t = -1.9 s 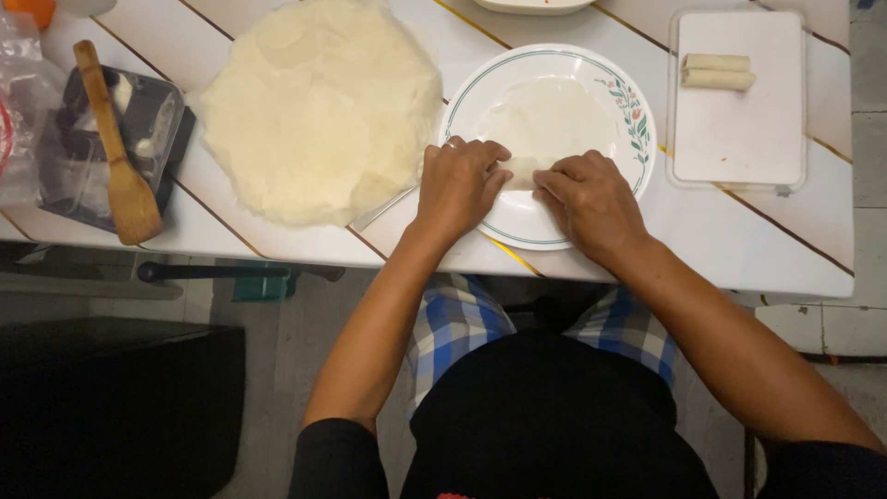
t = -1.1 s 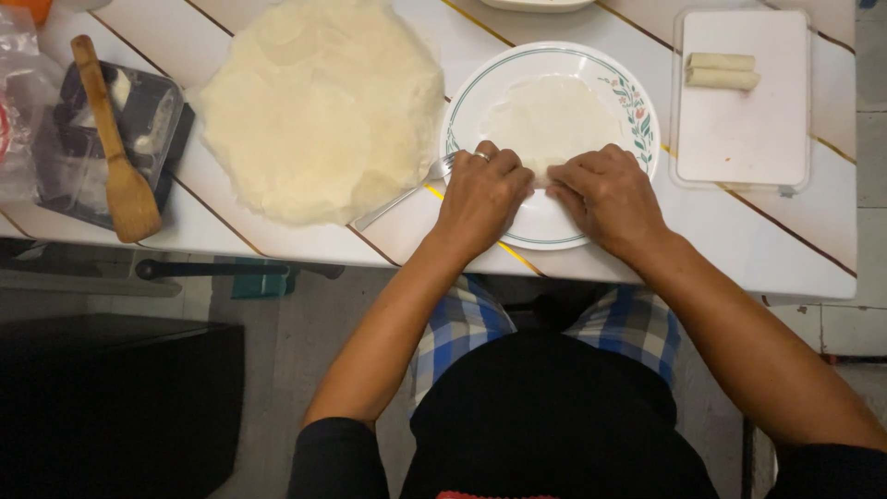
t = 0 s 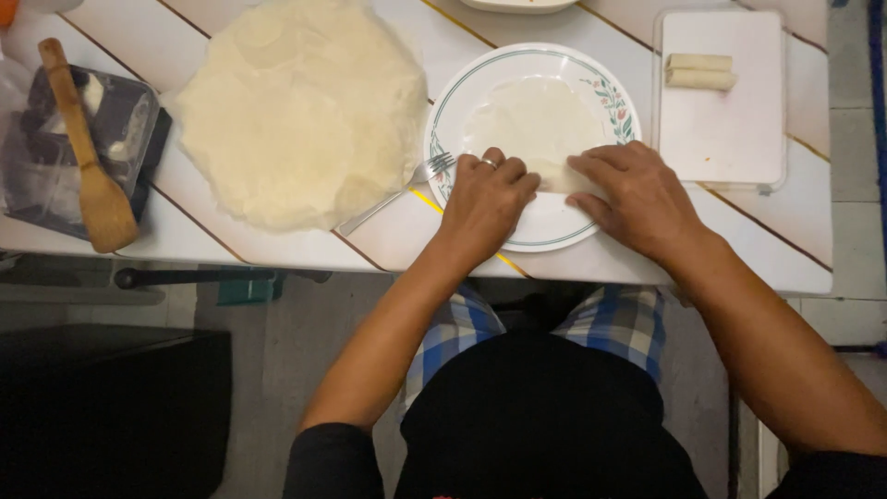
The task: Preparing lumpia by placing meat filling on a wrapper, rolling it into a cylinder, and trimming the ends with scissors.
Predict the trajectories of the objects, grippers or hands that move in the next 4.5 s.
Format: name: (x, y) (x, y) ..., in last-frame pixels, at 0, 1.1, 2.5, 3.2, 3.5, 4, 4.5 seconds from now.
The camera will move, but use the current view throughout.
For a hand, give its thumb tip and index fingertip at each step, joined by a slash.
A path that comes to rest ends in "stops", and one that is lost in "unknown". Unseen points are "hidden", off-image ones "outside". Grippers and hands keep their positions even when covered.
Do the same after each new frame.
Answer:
lumpia wrapper with meat filling: (534, 136) (530, 134) (534, 134) (529, 137) (514, 137) stops
left hand: (530, 191)/(535, 181) (502, 188)/(506, 182) (523, 190)/(544, 183) (523, 186)/(539, 181) (523, 189)/(534, 183) (527, 190)/(532, 170) (522, 193)/(527, 179)
right hand: (578, 193)/(571, 166) (540, 188)/(534, 182) (578, 188)/(573, 186) (559, 182)/(568, 141) (545, 187)/(550, 145) (536, 194)/(544, 154) (531, 156)/(530, 134)

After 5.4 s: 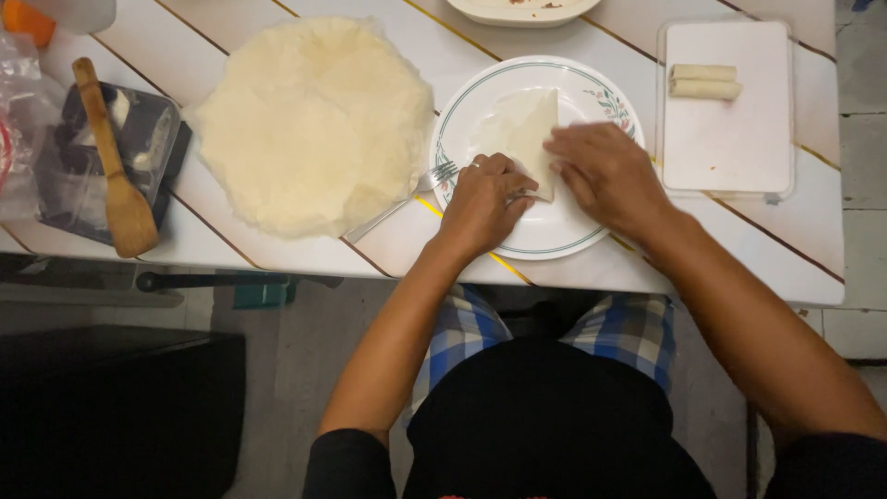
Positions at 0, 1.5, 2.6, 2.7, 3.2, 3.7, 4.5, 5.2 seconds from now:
left hand: (526, 202)/(533, 190) (482, 195)/(487, 193) (498, 183)/(496, 162) (496, 185)/(493, 159) (502, 187)/(496, 151) (513, 196)/(512, 154) (511, 197)/(508, 150) (495, 162)/(471, 122)
right hand: (554, 163)/(548, 150) (527, 199)/(519, 189) (528, 206)/(515, 189) (530, 205)/(515, 180) (526, 216)/(521, 190) (541, 196)/(535, 163) (505, 164)/(513, 142) (511, 166)/(518, 160)

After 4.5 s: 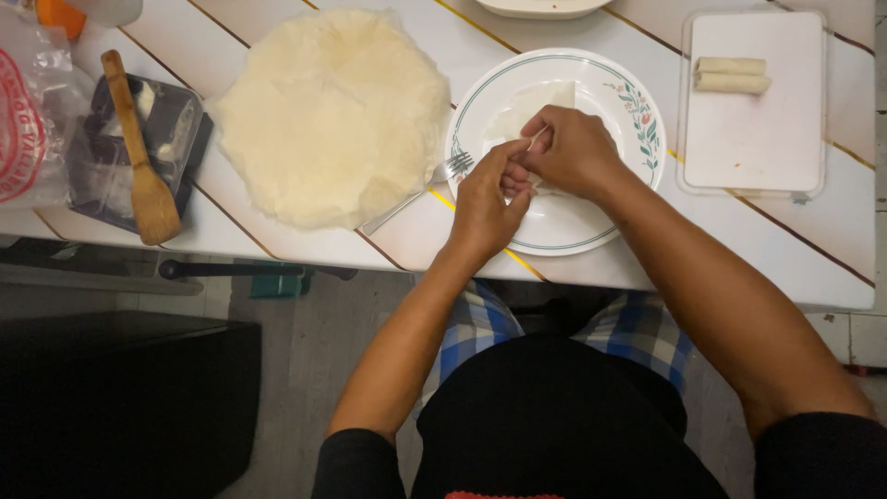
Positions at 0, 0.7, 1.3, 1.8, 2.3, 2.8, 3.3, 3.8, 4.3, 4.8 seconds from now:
lumpia wrapper with meat filling: (538, 125) (540, 139) (544, 138) (544, 140) (542, 141) (543, 140) (544, 141) (551, 156) (554, 149) (549, 138)
left hand: (526, 192)/(524, 144) (512, 156)/(488, 116) (505, 133)/(500, 84) (527, 194)/(536, 168) (533, 209)/(546, 179) (538, 212)/(545, 181) (540, 214)/(543, 181) (542, 213)/(549, 181) (553, 213)/(553, 176) (542, 188)/(538, 160)
right hand: (521, 158)/(530, 136) (528, 160)/(534, 154) (532, 152)/(541, 147) (542, 155)/(549, 140) (545, 146)/(552, 127) (543, 128)/(558, 107) (542, 83)/(504, 86) (500, 120)/(505, 102) (526, 95)/(515, 84) (538, 73)/(521, 75)

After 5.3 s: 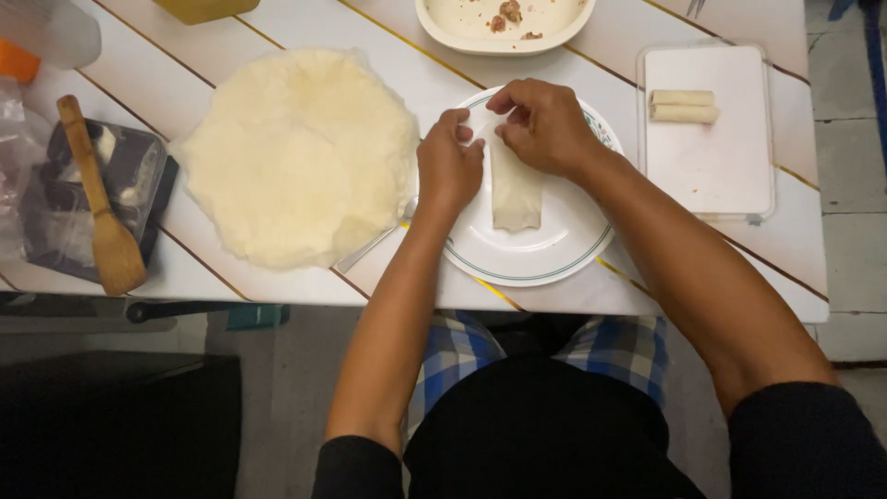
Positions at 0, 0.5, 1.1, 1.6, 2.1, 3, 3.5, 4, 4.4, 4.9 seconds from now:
left hand: (477, 143)/(467, 116) (483, 141)/(475, 109) (467, 134)/(470, 97) (485, 155)/(493, 108) (478, 164)/(483, 107) (494, 162)/(493, 135) (491, 164)/(487, 139) (493, 174)/(493, 171) (510, 219)/(508, 205) (513, 229)/(510, 209)
right hand: (504, 128)/(495, 115) (507, 165)/(502, 158) (509, 163)/(503, 147) (514, 135)/(510, 125) (504, 134)/(515, 121) (526, 162)/(523, 145) (527, 192)/(521, 178) (524, 192)/(519, 182) (544, 172)/(534, 162) (516, 147)/(506, 139)

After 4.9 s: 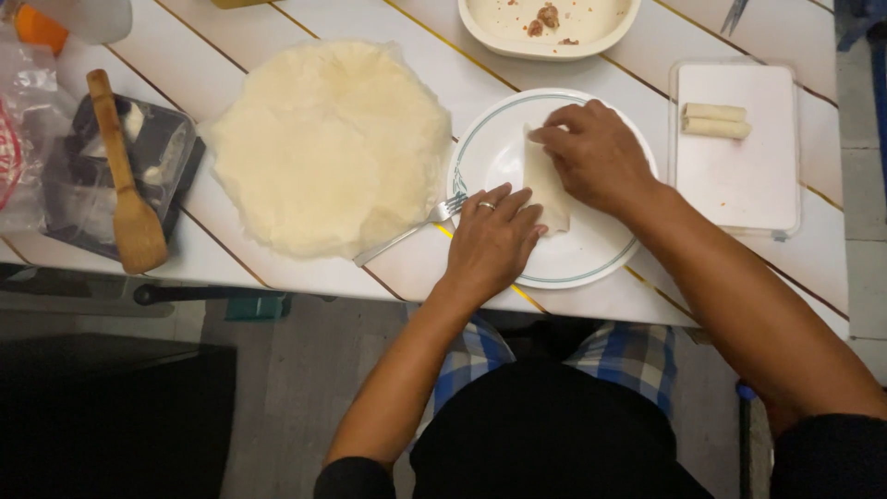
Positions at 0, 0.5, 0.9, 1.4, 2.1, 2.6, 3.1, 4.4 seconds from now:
lumpia wrapper with meat filling: (547, 177) (548, 177) (547, 176) (529, 160) (503, 143) (523, 150) (547, 174) (550, 173)
left hand: (542, 229)/(539, 209) (543, 229)/(538, 208) (548, 241)/(539, 210) (550, 252)/(524, 215) (522, 220)/(498, 194) (538, 233)/(520, 199) (555, 255)/(544, 215) (553, 251)/(548, 215)
right hand: (550, 148)/(541, 140) (553, 150)/(537, 151) (556, 145)/(545, 137) (459, 32)/(442, 3) outside outside (551, 199)/(546, 151) (553, 239)/(548, 182)

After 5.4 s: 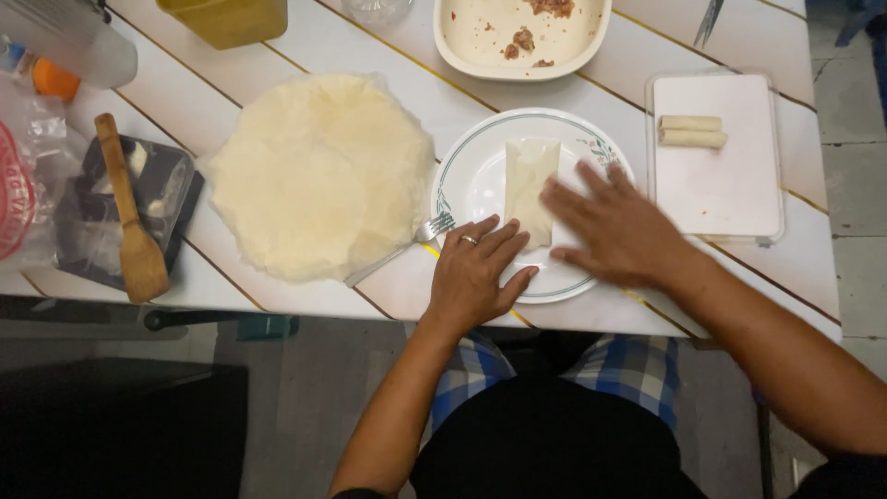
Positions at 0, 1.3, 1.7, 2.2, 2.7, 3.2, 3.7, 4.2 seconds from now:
left hand: (533, 267)/(528, 235) (518, 276)/(520, 225) (515, 255)/(524, 235) (514, 248)/(522, 233) (516, 243)/(523, 233) (517, 237)/(526, 225) (519, 234)/(523, 223) (513, 236)/(526, 203)
right hand: (548, 258)/(543, 201) (549, 253)/(544, 230) (541, 246)/(538, 240) (542, 245)/(539, 234) (542, 246)/(539, 235) (542, 241)/(540, 230) (545, 234)/(539, 226) (553, 224)/(543, 208)

